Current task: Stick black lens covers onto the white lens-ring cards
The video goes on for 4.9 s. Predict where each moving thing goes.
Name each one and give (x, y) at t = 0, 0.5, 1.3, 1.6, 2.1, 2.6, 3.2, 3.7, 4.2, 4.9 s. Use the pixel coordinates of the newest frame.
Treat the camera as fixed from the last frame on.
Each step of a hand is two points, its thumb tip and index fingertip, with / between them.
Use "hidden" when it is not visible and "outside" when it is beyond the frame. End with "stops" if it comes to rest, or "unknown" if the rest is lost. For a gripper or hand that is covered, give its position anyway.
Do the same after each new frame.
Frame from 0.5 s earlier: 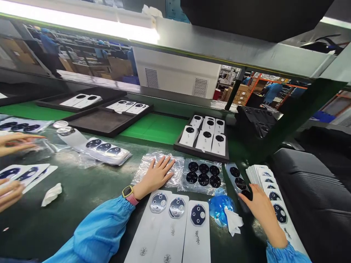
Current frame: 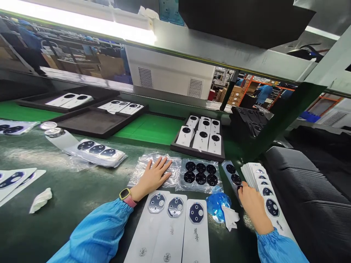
sheet of black lens covers: (236, 180) (236, 179) (236, 181) (236, 181) (236, 179) (234, 180) (196, 186) (181, 187) (181, 188) (182, 189)
left hand: (169, 172)/(172, 161) (166, 168)/(168, 157) (163, 166)/(166, 159) (163, 166)/(166, 160) (163, 166)/(165, 161) (163, 166)/(165, 162) (188, 186)/(191, 170) (178, 186)/(178, 161) (179, 190)/(181, 163) (186, 192)/(192, 180)
right hand: (233, 188)/(238, 184) (230, 190)/(234, 186) (235, 186)/(238, 182) (235, 183)/(238, 180) (233, 181)/(236, 177) (238, 185)/(238, 185) (211, 195)/(198, 186) (194, 196)/(179, 182) (193, 198)/(179, 185) (183, 196)/(181, 186)

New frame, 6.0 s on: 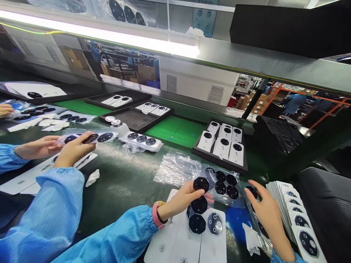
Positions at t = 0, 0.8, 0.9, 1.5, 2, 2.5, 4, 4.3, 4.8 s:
sheet of black lens covers: (199, 205) (204, 226) (205, 226) (200, 223) (199, 218) (200, 220) (204, 193) (200, 182) (202, 182)
left hand: (207, 189)/(206, 189) (203, 191)/(197, 192) (203, 190)/(198, 193) (202, 186)/(200, 191) (202, 183)/(200, 187) (200, 183)/(199, 185) (192, 170)/(186, 168) (189, 169)/(186, 167) (197, 191)/(198, 176)
right hand: (240, 187)/(239, 185) (198, 199)/(213, 211) (197, 197)/(210, 210) (203, 182)/(194, 196) (204, 183)/(196, 191) (203, 183)/(196, 194) (182, 219)/(176, 210) (203, 189)/(194, 179) (208, 183)/(201, 170)

